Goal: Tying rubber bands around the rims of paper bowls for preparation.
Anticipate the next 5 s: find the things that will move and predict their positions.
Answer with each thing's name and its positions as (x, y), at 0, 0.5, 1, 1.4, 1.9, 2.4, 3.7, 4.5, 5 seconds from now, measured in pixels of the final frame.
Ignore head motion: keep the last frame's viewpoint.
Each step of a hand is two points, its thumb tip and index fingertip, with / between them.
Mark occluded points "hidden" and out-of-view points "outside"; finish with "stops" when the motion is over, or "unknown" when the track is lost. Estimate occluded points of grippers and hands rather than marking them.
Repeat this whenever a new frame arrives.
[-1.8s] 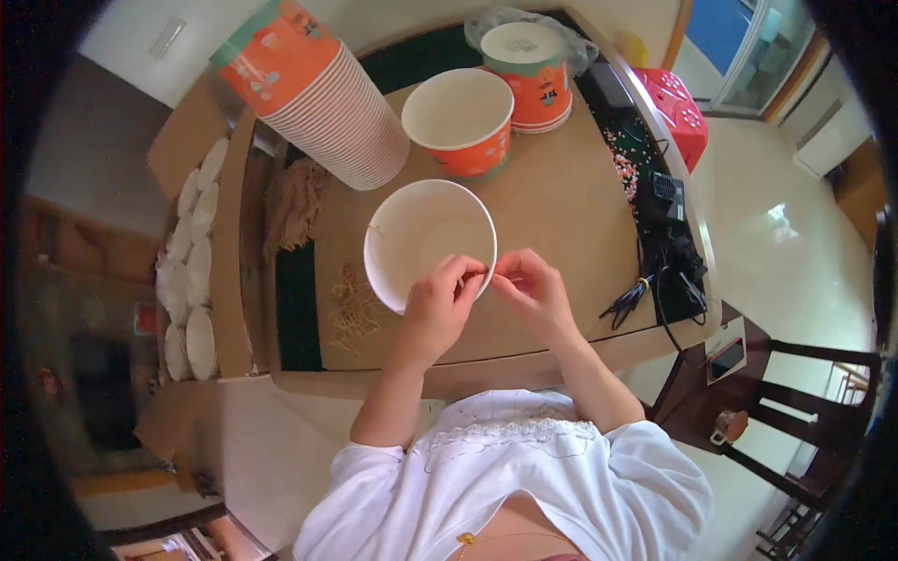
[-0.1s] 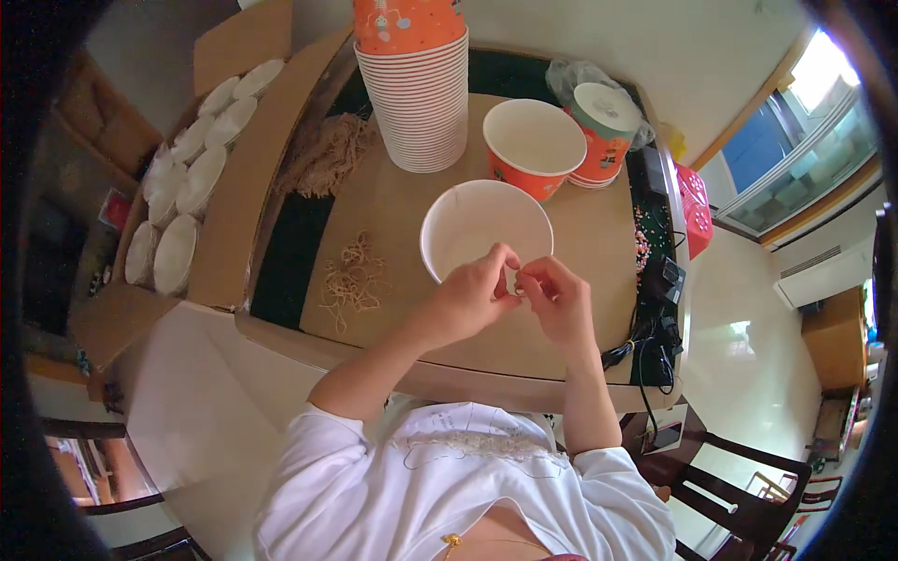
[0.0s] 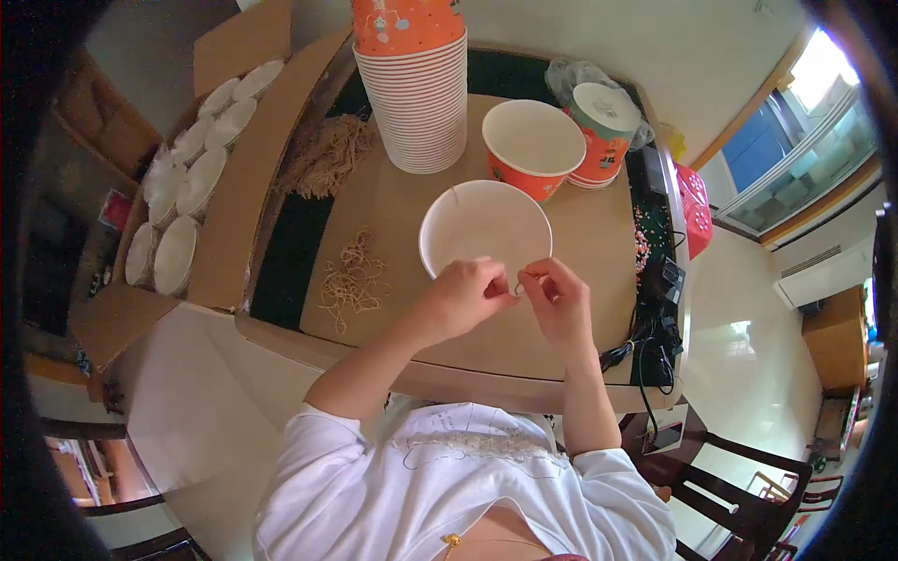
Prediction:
orange paper bowl with white inside: (485, 238) (496, 236) (475, 256) (475, 259) (454, 260) (450, 261) (449, 261) (458, 260) (458, 275)
thin tan band: (515, 288) (522, 282) (518, 286) (515, 279) (512, 281) (495, 289) (492, 281) (497, 281) (500, 284)
left hand: (510, 299)/(502, 280) (504, 292)/(503, 285) (508, 297)/(509, 290) (510, 300)/(509, 296) (508, 276)/(508, 288) (491, 288)/(493, 287) (485, 280)/(488, 274) (492, 279)/(491, 274) (496, 281)/(493, 278)
right hand: (525, 279)/(525, 279) (531, 274)/(527, 271) (522, 277)/(517, 277) (515, 289)/(518, 284) (519, 294)/(522, 283) (502, 295)/(504, 286) (493, 293)/(500, 284) (498, 289)/(501, 284) (506, 294)/(511, 292)

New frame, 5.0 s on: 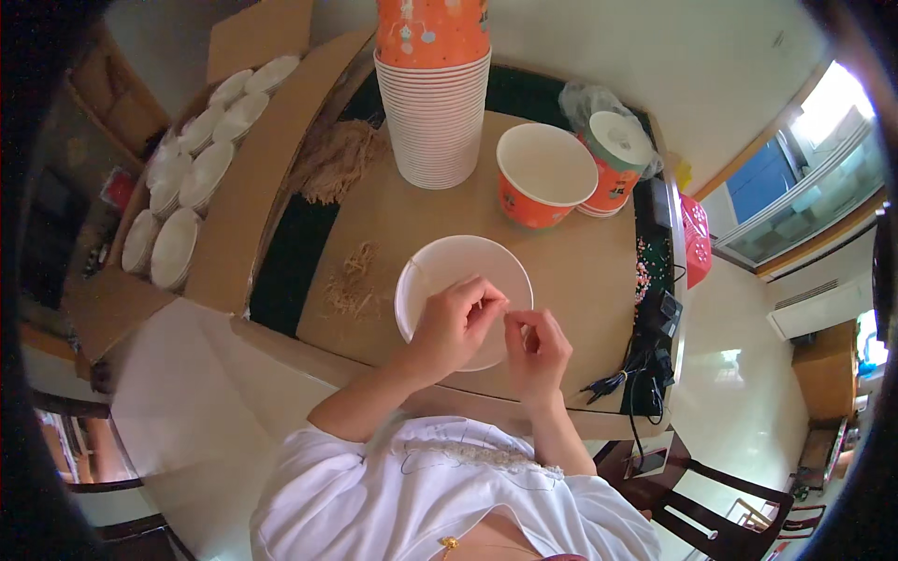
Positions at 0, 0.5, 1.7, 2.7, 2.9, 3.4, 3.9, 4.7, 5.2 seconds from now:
orange paper bowl with white inside: (464, 297) (468, 292) (472, 332) (465, 341) (479, 348) (565, 276) (651, 100) (617, 156) (617, 156)
thin tan band: (505, 310) (512, 305) (495, 299) (468, 277) hidden hidden hidden hidden hidden
left hand: (502, 307)/(499, 304) (503, 300)/(499, 298) (469, 297)/(493, 270) (422, 283)/(427, 280) (438, 298)/(440, 302) (498, 203)/(500, 169) (621, 79)/(659, 46) (500, 257)/(514, 220) (460, 336)/(465, 318)
right hand: (510, 320)/(515, 318) (516, 315)/(519, 310) (523, 314)/(530, 285) (506, 285)/(499, 283) (508, 300)/(501, 301) (625, 217)/(606, 198) (700, 117)/(695, 109) (638, 194)/(654, 185) (551, 227)/(543, 212)

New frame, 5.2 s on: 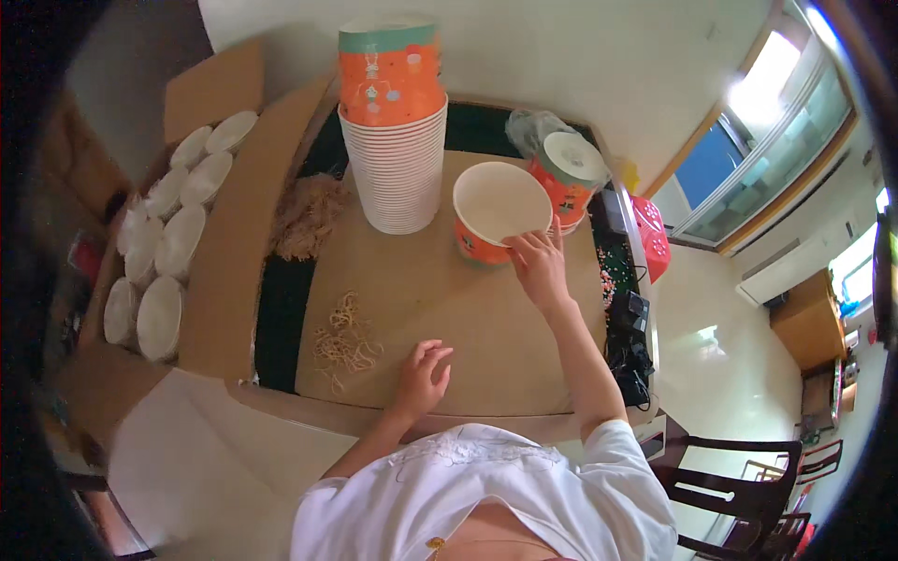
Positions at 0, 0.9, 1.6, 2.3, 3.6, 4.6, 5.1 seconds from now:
orange paper bowl with white inside: (501, 210) (487, 265) stops
thin tan band: hidden hidden (326, 307) (439, 374) (459, 379) (492, 375) (505, 369)
left hand: (448, 367)/(450, 350) (367, 361)/(361, 354) (302, 283)/(302, 282) (445, 385)/(442, 380) (422, 363)/(430, 324) (492, 365)/(479, 365) (518, 363)/(528, 331)
right hand: (515, 254)/(506, 242) (466, 373)/(457, 369) (463, 380)/(453, 374) (450, 364)/(440, 360) (516, 367)/(513, 360) (499, 372)/(497, 356) (523, 345)/(507, 356)

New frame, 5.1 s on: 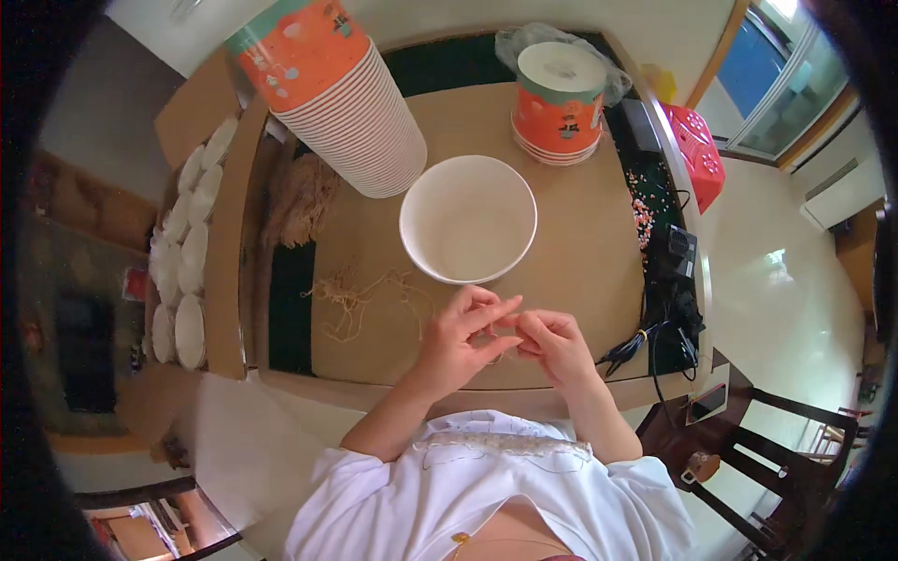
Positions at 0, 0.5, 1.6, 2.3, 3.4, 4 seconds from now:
orange paper bowl with white inside: (467, 220) (467, 220) (467, 220) (477, 218) (494, 251) (484, 248)
thin tan band: (498, 346) (505, 347) (530, 338) (501, 344) (522, 270) (510, 318)
left hand: (514, 338)/(520, 299) (505, 320)/(498, 321) (534, 285)/(529, 280) (510, 246)/(523, 238) (511, 240)/(519, 249) (524, 260)/(525, 262)
right hand: (523, 314)/(504, 328) (518, 325)/(513, 326) (540, 295)/(541, 290) (531, 254)/(533, 249) (451, 360)/(448, 351) (545, 299)/(551, 286)

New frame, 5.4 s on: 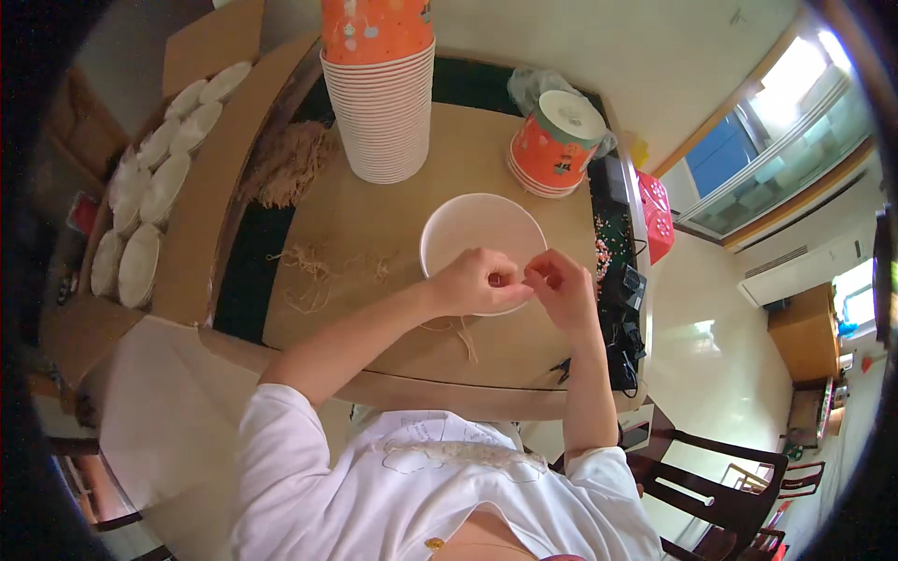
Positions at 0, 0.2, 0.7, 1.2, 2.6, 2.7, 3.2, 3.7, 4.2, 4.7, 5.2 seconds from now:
orange paper bowl with white inside: (483, 250) (481, 246) (489, 238) (461, 242) stops
thin tan band: (464, 332) (459, 333) (528, 270) (507, 275) (508, 265) (509, 265) (512, 265) (509, 261) (513, 260) (512, 257) (517, 268)
left hand: (524, 294)/(501, 292) (523, 296)/(507, 293) (523, 286)/(517, 281) (514, 260)/(514, 273) (503, 260)/(503, 262) (503, 261)/(503, 261) (504, 264)/(507, 261) (502, 254)/(499, 252) (504, 253)/(500, 251) (508, 254)/(501, 252) (507, 264)/(505, 261)
right hand: (530, 275)/(532, 272) (530, 265)/(529, 263) (532, 271)/(529, 268) (522, 279)/(523, 265) (512, 273)/(519, 265) (511, 272)/(518, 264) (515, 269)/(519, 265) (513, 268)/(519, 265) (515, 266)/(518, 263) (516, 265)/(518, 263) (519, 281)/(522, 276)

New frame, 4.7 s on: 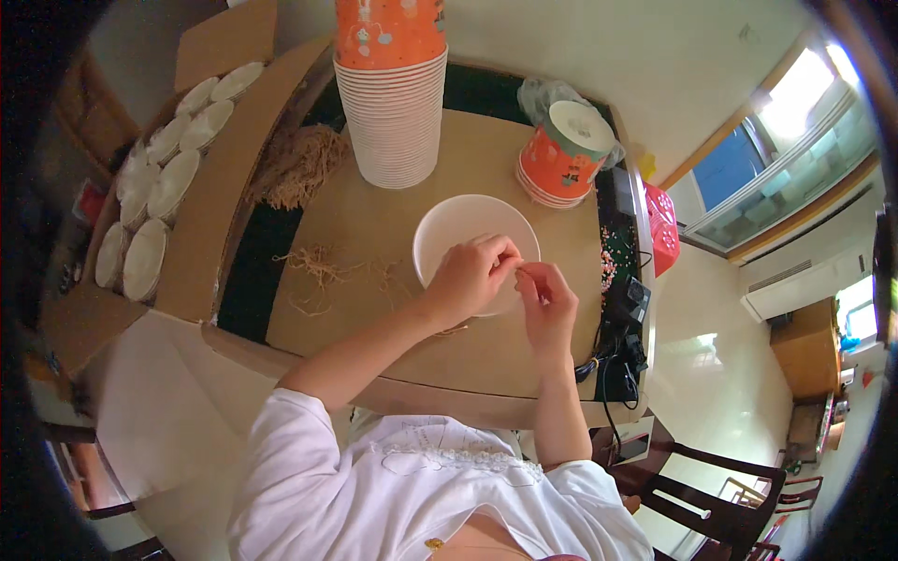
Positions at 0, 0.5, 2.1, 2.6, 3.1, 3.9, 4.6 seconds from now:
orange paper bowl with white inside: (476, 252) (471, 252) (528, 249) (526, 248) (490, 270) (488, 249) (487, 246)
thin tan band: (518, 266) (522, 278) (489, 275) (537, 265) (533, 264) (482, 282) (505, 288)
left hand: (514, 263)/(507, 261) (513, 273)/(511, 271) (502, 245)/(510, 235) (490, 281)/(488, 276) (433, 249)/(433, 244) (506, 286)/(510, 277) (509, 292)/(508, 280)
right hand: (522, 274)/(523, 272) (524, 290)/(527, 285) (513, 270)/(508, 271) (610, 251)/(602, 252) (680, 270)/(673, 257) (520, 289)/(517, 287) (512, 320)/(519, 295)

